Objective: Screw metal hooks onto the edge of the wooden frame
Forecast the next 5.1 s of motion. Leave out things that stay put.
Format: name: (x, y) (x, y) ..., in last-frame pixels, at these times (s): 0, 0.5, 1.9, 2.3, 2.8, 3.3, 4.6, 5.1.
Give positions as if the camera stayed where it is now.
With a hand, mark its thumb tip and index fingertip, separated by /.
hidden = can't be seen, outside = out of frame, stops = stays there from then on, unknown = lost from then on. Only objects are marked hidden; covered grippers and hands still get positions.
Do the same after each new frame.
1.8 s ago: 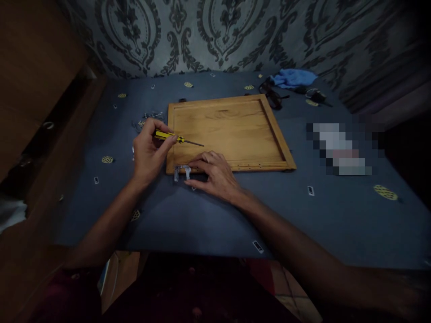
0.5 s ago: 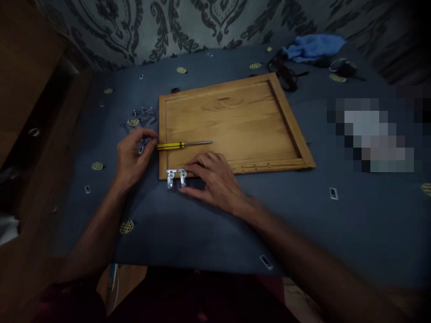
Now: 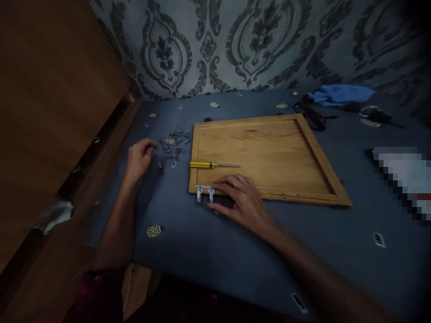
left hand: (151, 149)/(157, 147) (159, 155)/(170, 156) (164, 158)/(166, 159) (165, 159)/(168, 161) (160, 155)/(164, 155) (164, 162)/(165, 164) unknown

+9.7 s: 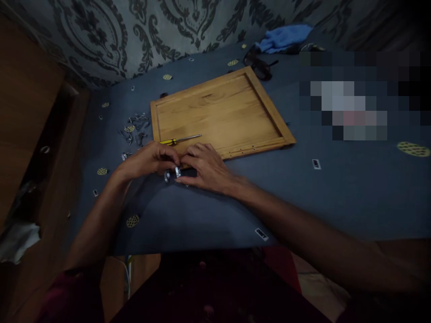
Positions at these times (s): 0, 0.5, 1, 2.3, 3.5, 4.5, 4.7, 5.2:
yellow and black screwdriver: (174, 141) (174, 141) (174, 141) (172, 143) (183, 140) (179, 145) (178, 144) (175, 145)
left hand: (177, 167)/(178, 169) (174, 167)/(175, 158) (185, 182)/(181, 162) (185, 179)/(181, 165) stops
right hand: (173, 180)/(178, 165) (174, 180)/(175, 163) (176, 180)/(176, 163) (172, 147)/(167, 142) (165, 146)/(178, 146) (161, 152)/(182, 153) (158, 153)/(174, 148) (157, 154)/(175, 152)

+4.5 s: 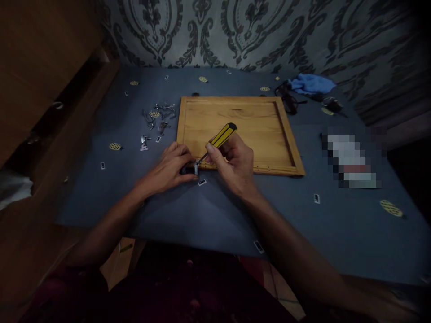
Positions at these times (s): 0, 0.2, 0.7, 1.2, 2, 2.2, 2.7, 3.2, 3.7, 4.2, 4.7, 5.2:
yellow and black screwdriver: (215, 144) (216, 143) (214, 143) (207, 139) (212, 143) (210, 144) (225, 143) (217, 147) (214, 147) (210, 144) (203, 143) (213, 141)
right hand: (203, 145)/(215, 153) (202, 145)/(210, 145) (201, 145)/(210, 149) (197, 145)/(201, 143) (194, 148)/(206, 145) (197, 149)/(200, 143) (211, 143)/(215, 143) (204, 149)/(209, 148) (201, 151)/(204, 146) (195, 148)/(204, 146) (189, 147)/(203, 146) (199, 143)/(211, 143)

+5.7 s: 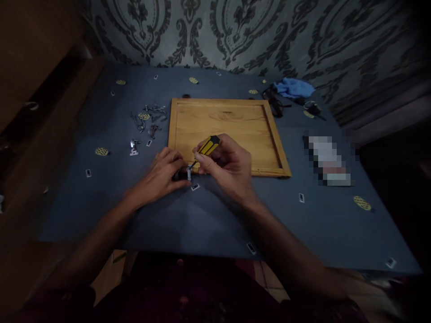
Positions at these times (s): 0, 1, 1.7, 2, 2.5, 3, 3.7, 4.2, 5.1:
yellow and black screwdriver: (203, 151) (212, 149) (209, 151) (210, 151) (210, 150) (211, 149) (211, 148) (208, 152) (186, 143)
right hand: (189, 155)/(199, 151) (196, 152)/(204, 148) (194, 155)/(202, 150) (195, 155)/(202, 151) (195, 154)/(206, 152) (200, 151)/(207, 154) (200, 151)/(207, 154) (193, 156)/(206, 155) (179, 150)/(190, 153)

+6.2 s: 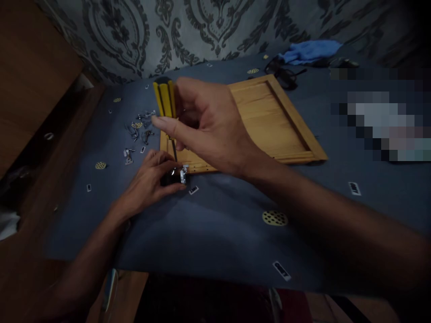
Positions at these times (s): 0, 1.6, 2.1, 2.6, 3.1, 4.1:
yellow and black screwdriver: (170, 118) (174, 145) (172, 147) (181, 134) (180, 139) (179, 143)
right hand: (147, 122)/(175, 125) (164, 151)/(185, 151) (159, 154)/(185, 154) (164, 139)/(187, 140) (165, 142)/(189, 144) (165, 150)/(182, 149)

